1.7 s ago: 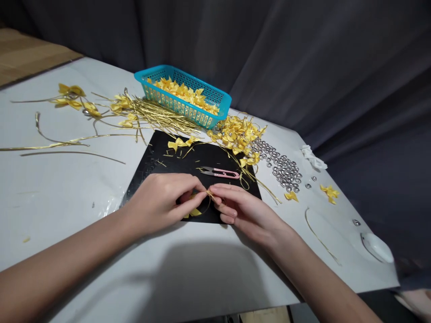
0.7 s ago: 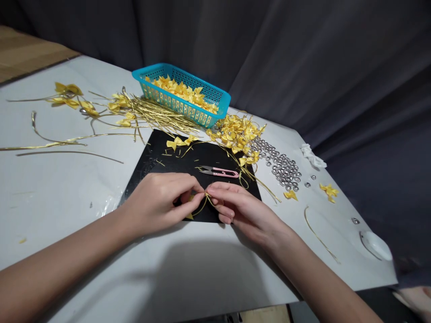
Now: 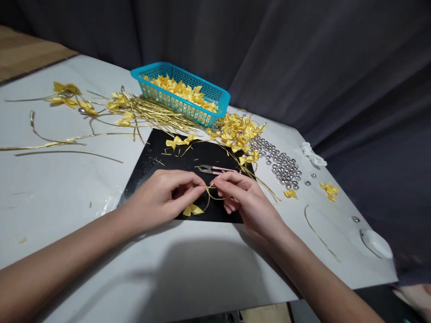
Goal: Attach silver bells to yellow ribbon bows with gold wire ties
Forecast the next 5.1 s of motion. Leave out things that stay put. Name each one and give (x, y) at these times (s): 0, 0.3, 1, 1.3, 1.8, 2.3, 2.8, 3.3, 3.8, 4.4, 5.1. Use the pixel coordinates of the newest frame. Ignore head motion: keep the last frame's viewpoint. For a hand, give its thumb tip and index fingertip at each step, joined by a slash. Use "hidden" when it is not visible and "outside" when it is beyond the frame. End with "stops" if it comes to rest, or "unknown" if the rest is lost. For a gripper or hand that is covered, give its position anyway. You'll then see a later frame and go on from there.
yellow ribbon bow with gold tie and silver bell: (195, 208) (196, 207) (201, 207) (202, 209) (202, 209) (203, 200) (204, 198) (204, 201) (205, 203) (206, 194) (204, 195)
left hand: (203, 190)/(204, 195) (202, 188)/(203, 192) (205, 197)/(191, 212) (207, 195)/(204, 201) (206, 195)/(203, 203) (206, 196)/(201, 203) (206, 196)/(200, 204) (204, 199)/(199, 208) (205, 196)/(199, 205) (205, 200)/(198, 209) (205, 194)/(198, 203)
right hand: (213, 180)/(213, 185) (213, 182)/(211, 187) (215, 177)/(214, 183) (215, 178)/(212, 186) (208, 184)/(212, 193) (214, 179)/(214, 190) (211, 184)/(211, 191) (210, 185)/(212, 193) (205, 194)/(208, 202) (210, 182)/(211, 190) (213, 184)/(217, 189)

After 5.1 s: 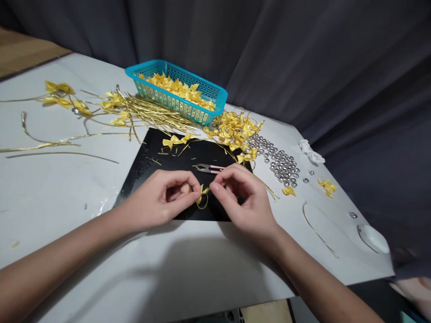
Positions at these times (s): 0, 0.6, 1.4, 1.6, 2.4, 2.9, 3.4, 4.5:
right hand: (209, 183)/(214, 188) (205, 185)/(205, 190) (207, 186)/(205, 192) (207, 185)/(207, 192) (206, 185)/(206, 186) (203, 185)/(207, 194) (202, 185)/(207, 187) (200, 194)/(201, 196)

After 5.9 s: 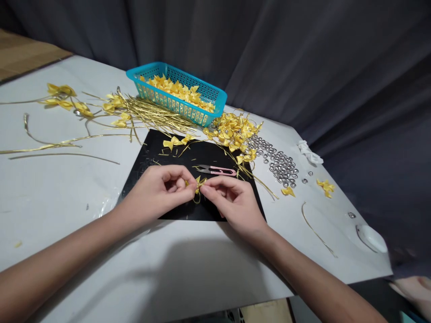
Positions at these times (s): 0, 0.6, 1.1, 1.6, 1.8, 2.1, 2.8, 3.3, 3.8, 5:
yellow ribbon bow with gold tie and silver bell: (197, 186) (197, 183) (196, 188) (191, 195) (192, 197) (192, 197) (195, 192) (195, 198) (202, 193) (190, 196)
right hand: (200, 188)/(201, 189) (197, 192)/(195, 188) (207, 186)/(206, 193) (204, 187)/(202, 192) (205, 185)/(204, 191) (210, 181)/(207, 190) (207, 184)/(202, 190) (205, 193)/(198, 191) (214, 178)/(212, 184) (203, 187)/(202, 195)

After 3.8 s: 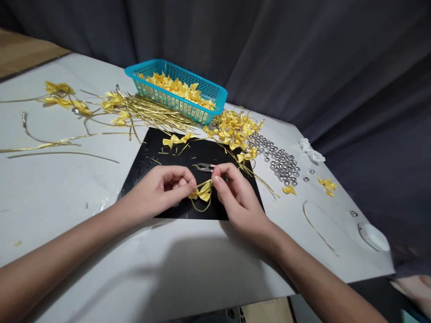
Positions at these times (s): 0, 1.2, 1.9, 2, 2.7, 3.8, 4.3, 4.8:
yellow ribbon bow with gold tie and silver bell: (201, 191) (190, 194) (191, 195) (191, 190) (190, 189) (190, 216) (189, 211) (188, 210)
left hand: (199, 185)/(191, 194) (202, 182)/(196, 190) (200, 182)/(194, 191) (202, 188)/(195, 189) (198, 183)/(195, 179) (198, 212)/(192, 191) (197, 202)/(190, 188) (197, 204)/(189, 190)
right hand: (214, 176)/(212, 182) (202, 185)/(202, 193) (211, 177)/(216, 189) (211, 177)/(215, 188) (211, 185)/(209, 186) (203, 203)/(191, 203) (212, 207)/(220, 219) (232, 198)/(248, 210)

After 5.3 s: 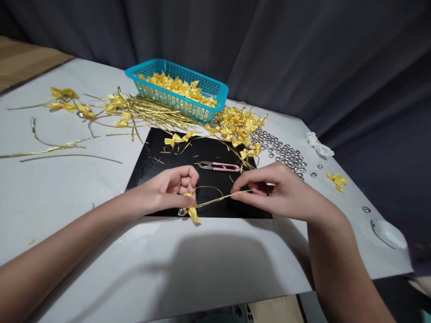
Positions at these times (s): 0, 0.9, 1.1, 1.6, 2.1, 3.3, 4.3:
yellow ribbon bow with gold tie and silver bell: (192, 208) (189, 208) (184, 211) (174, 196) (176, 192) (173, 193) (176, 191)
left hand: (201, 201)/(191, 190) (197, 202)/(197, 189) (196, 200)/(206, 187) (192, 183)/(203, 183) (216, 191)/(201, 198) (206, 187)/(196, 194) (205, 193)/(189, 200)
right hand: (232, 196)/(236, 200) (223, 178)/(231, 187) (220, 181)/(224, 183) (225, 188)/(222, 190) (229, 181)/(228, 183) (225, 174)/(232, 185) (219, 187)/(219, 193)

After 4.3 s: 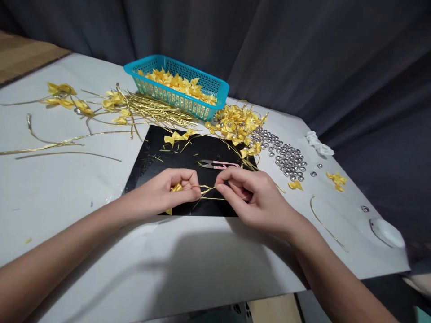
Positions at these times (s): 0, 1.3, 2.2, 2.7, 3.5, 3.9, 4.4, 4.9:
yellow ribbon bow with gold tie and silver bell: (176, 190) (175, 190) (175, 196) (177, 199) (182, 189) (182, 182) stops
left hand: (205, 192)/(189, 199) (208, 189)/(199, 195) (197, 180)/(196, 189) (197, 185)/(193, 194) (191, 191)/(195, 195) (186, 190)/(194, 191) (188, 191)/(190, 198) (188, 185)/(189, 195)
right hand: (219, 186)/(219, 192) (216, 188)/(215, 191) (197, 192)/(194, 187) (192, 199)/(196, 197) (224, 189)/(215, 195) (234, 183)/(227, 190) (213, 180)/(212, 174) (227, 185)/(225, 190)

